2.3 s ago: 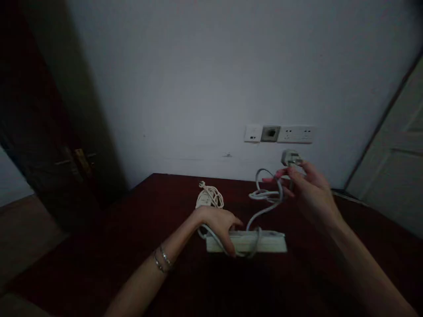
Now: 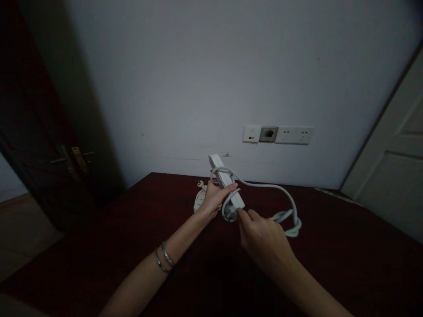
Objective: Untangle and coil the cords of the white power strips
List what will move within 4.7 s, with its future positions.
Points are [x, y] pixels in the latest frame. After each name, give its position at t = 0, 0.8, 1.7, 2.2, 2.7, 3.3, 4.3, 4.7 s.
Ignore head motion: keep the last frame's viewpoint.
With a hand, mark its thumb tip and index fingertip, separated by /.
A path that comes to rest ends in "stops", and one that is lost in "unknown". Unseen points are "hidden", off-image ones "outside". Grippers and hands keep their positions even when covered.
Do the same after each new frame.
white power strip with blue sockets and grey cord: [226, 182] [221, 181] [214, 177] [214, 184] [217, 186] [219, 189] [218, 193] [216, 187]
left hand: [237, 184]/[230, 181] [231, 180]/[226, 179] [227, 180]/[212, 175] [222, 179]/[220, 182] [226, 182]/[221, 184] [229, 182]/[223, 184] [223, 185]/[219, 187] [223, 179]/[211, 180]
right hand: [249, 221]/[242, 215] [244, 215]/[244, 214] [239, 208]/[239, 210] [240, 209]/[242, 211] [241, 212]/[241, 211] [236, 213]/[238, 209] [240, 203]/[238, 188] [235, 216]/[229, 209]

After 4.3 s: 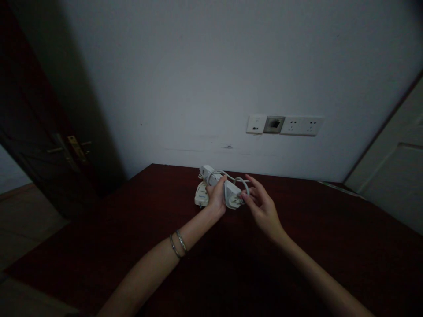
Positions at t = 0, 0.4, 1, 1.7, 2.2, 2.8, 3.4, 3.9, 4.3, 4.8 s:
white power strip with blue sockets and grey cord: [221, 184] [219, 178] [233, 173] [230, 168] [226, 165] [230, 166] [232, 171] [240, 180] [224, 174] [221, 169]
left hand: [226, 176]/[222, 179] [226, 170]/[213, 172] [246, 182]/[226, 164] [242, 179]/[222, 160] [240, 173]/[220, 158] [242, 174]/[224, 158] [236, 175]/[235, 169] [246, 181]/[242, 173] [230, 173]/[223, 169] [229, 171]/[216, 161]
right hand: [244, 195]/[242, 180] [238, 208]/[232, 201] [271, 176]/[269, 176] [274, 172]/[273, 175] [244, 196]/[250, 181] [250, 199]/[246, 195] [252, 198]/[242, 197] [250, 215]/[249, 213] [245, 190]/[245, 193] [243, 201]/[242, 195]

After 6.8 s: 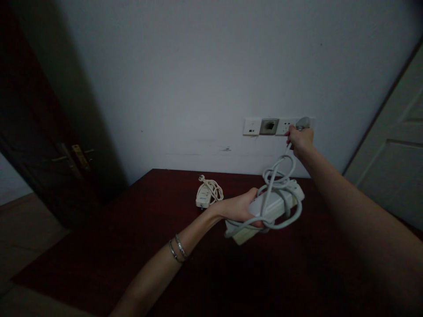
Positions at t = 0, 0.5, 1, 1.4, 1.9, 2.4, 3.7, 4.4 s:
white power strip with blue sockets and grey cord: [268, 209] [228, 182] [227, 186] [225, 195] [227, 187] [228, 190] [239, 201] [244, 199]
left hand: [261, 231]/[266, 200] [223, 182]/[243, 177] [220, 178]/[235, 184] [227, 184]/[243, 192] [219, 179]/[238, 189] [225, 190]/[237, 199] [239, 190]/[242, 191] [251, 194]/[247, 187]
right hand: [290, 126]/[286, 134] [289, 151]/[281, 163] [239, 192]/[233, 175] [245, 184]/[238, 167] [252, 184]/[239, 181] [253, 192]/[243, 184] [254, 179]/[249, 174] [250, 184]/[249, 178]

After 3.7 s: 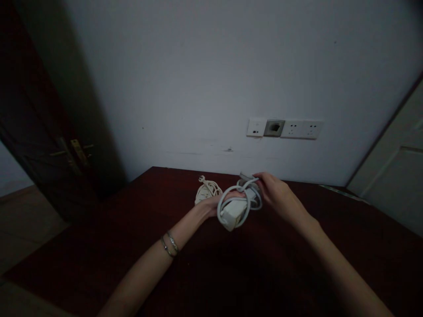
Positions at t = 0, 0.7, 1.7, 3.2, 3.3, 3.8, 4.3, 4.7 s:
white power strip with blue sockets and grey cord: [239, 206] [245, 205] [219, 181] [243, 182] [246, 185] [243, 191] [244, 195] [242, 198]
left hand: [240, 194]/[243, 195] [252, 199]/[248, 191] [230, 185]/[225, 181] [218, 202]/[223, 202] [214, 193]/[220, 191] [208, 184]/[202, 180] [212, 187]/[199, 182] [208, 200]/[205, 198]
right hand: [257, 184]/[252, 179] [252, 190]/[251, 183] [259, 207]/[251, 199] [265, 184]/[262, 182] [266, 186]/[265, 185] [256, 196]/[259, 194] [271, 205]/[266, 195] [265, 209]/[254, 203]

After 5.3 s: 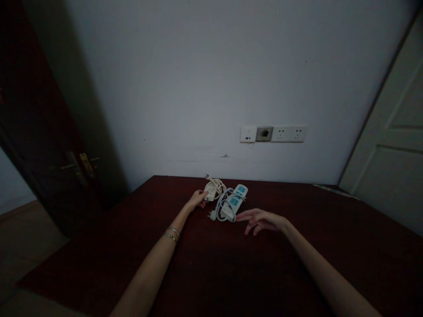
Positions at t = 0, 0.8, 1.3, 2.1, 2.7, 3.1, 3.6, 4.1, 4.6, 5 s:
white power strip with blue sockets and grey cord: [234, 202] [235, 206] [235, 206] [235, 206] [235, 206] [236, 205] [238, 196] [236, 196] [245, 198] [253, 190]
left hand: [208, 191]/[207, 195] [195, 198]/[193, 195] [195, 199]/[193, 194] [195, 199]/[193, 194] [215, 194]/[215, 194] [234, 209]/[228, 196] [234, 197]/[234, 187] [224, 188]/[226, 182] [240, 209]/[244, 196] [234, 191]/[234, 195]
right hand: [252, 224]/[238, 219] [260, 210]/[257, 204] [261, 209]/[259, 203] [260, 210]/[257, 204] [251, 195]/[251, 196] [239, 198]/[241, 197] [240, 192]/[245, 180] [240, 192]/[238, 179] [244, 187]/[242, 182] [253, 178]/[252, 176]

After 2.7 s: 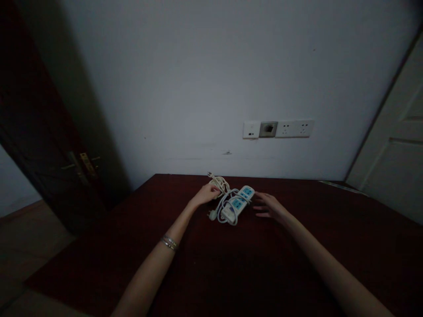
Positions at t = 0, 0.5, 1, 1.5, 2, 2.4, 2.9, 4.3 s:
white power strip with blue sockets and grey cord: [238, 203] [239, 203] [242, 194] [240, 194] [249, 196] [258, 188] [271, 179] [256, 189]
left hand: [219, 192]/[219, 192] [238, 208]/[232, 194] [238, 196]/[238, 185] [229, 187]/[230, 180] [246, 209]/[250, 195] [239, 190]/[239, 194] [235, 233]/[239, 222] [213, 173]/[215, 171]
right hand: [256, 193]/[255, 194] [244, 197]/[245, 195] [245, 190]/[249, 177] [246, 191]/[243, 177] [249, 185]/[247, 180] [259, 176]/[258, 174] [275, 170]/[272, 168] [255, 179]/[255, 173]

